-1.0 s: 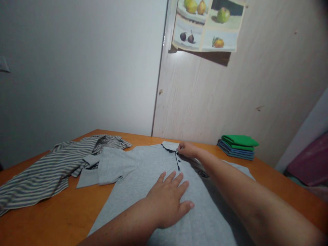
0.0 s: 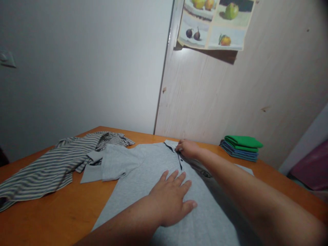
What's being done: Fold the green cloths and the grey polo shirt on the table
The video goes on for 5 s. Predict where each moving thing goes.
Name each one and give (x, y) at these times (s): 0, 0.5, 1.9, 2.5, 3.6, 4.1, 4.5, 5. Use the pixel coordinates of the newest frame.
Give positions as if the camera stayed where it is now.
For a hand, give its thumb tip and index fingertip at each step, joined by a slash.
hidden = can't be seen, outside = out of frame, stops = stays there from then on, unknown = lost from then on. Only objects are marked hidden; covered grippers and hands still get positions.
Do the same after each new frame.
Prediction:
right hand: (180, 151)/(176, 152) (180, 153)/(175, 154) (180, 150)/(178, 152) (180, 148)/(176, 146) (179, 149)/(179, 145) (177, 151)/(175, 152) (169, 152)/(169, 151) (164, 148)/(163, 145)

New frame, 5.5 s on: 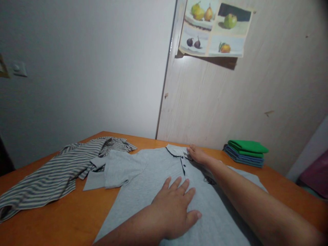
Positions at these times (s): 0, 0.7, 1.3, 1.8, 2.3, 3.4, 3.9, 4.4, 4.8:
grey polo shirt: (183, 206) (186, 206) (183, 204) (184, 205) (184, 208) (186, 221) (177, 219) (176, 215) (183, 219)
left hand: (205, 218)/(198, 191) (189, 193)/(186, 188) (180, 191)/(178, 190) (180, 190)/(178, 190) (178, 190)/(179, 181) (170, 188)/(167, 178) (109, 156)/(103, 154) (114, 154)/(109, 152) (132, 146)/(131, 147)
right hand: (185, 149)/(186, 148) (178, 152)/(177, 147) (164, 151)/(162, 149) unknown

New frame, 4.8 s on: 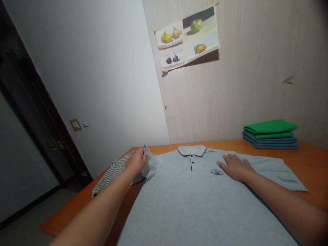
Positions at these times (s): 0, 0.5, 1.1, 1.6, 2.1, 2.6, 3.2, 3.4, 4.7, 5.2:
grey polo shirt: (195, 205) (196, 205) (197, 204) (198, 202) (198, 200) (200, 199) (203, 198) (202, 197) (210, 207) (208, 207)
left hand: (146, 154)/(146, 155) (152, 153)/(153, 158) (163, 164)/(164, 166) (173, 164)/(168, 159) (171, 159)/(166, 159) (195, 162)/(189, 156) (203, 162)/(198, 155) (203, 168)/(197, 158) unknown

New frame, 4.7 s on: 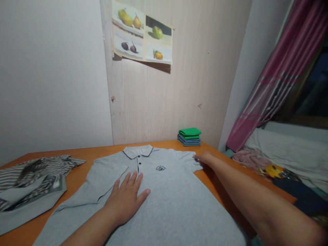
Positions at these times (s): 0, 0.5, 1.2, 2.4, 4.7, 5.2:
grey polo shirt: (151, 206) (150, 207) (146, 210) (147, 207) (147, 219) (147, 219)
right hand: (194, 156)/(199, 158) (193, 149)/(193, 149) (172, 145)/(174, 150) (159, 166)/(164, 158) unknown

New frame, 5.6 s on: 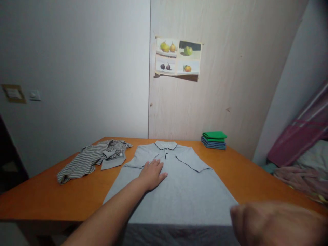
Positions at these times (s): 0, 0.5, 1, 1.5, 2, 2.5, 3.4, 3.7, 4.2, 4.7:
grey polo shirt: (170, 187) (170, 187) (170, 187) (170, 187) (169, 190) (170, 206) (170, 196) (170, 197) (170, 194) (166, 175)
left hand: (167, 175)/(163, 165) (145, 191)/(143, 179) (119, 211)/(121, 202) (96, 232)/(101, 229) outside outside outside/(66, 221) outside/(63, 226) (67, 212)/(76, 203) (115, 141)/(114, 145)

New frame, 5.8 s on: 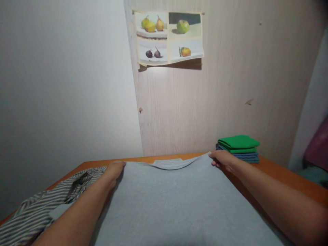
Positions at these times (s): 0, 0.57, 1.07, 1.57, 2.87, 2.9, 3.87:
grey polo shirt: (172, 204) (173, 202) (174, 202) (174, 202) (180, 200) (180, 200) (173, 202)

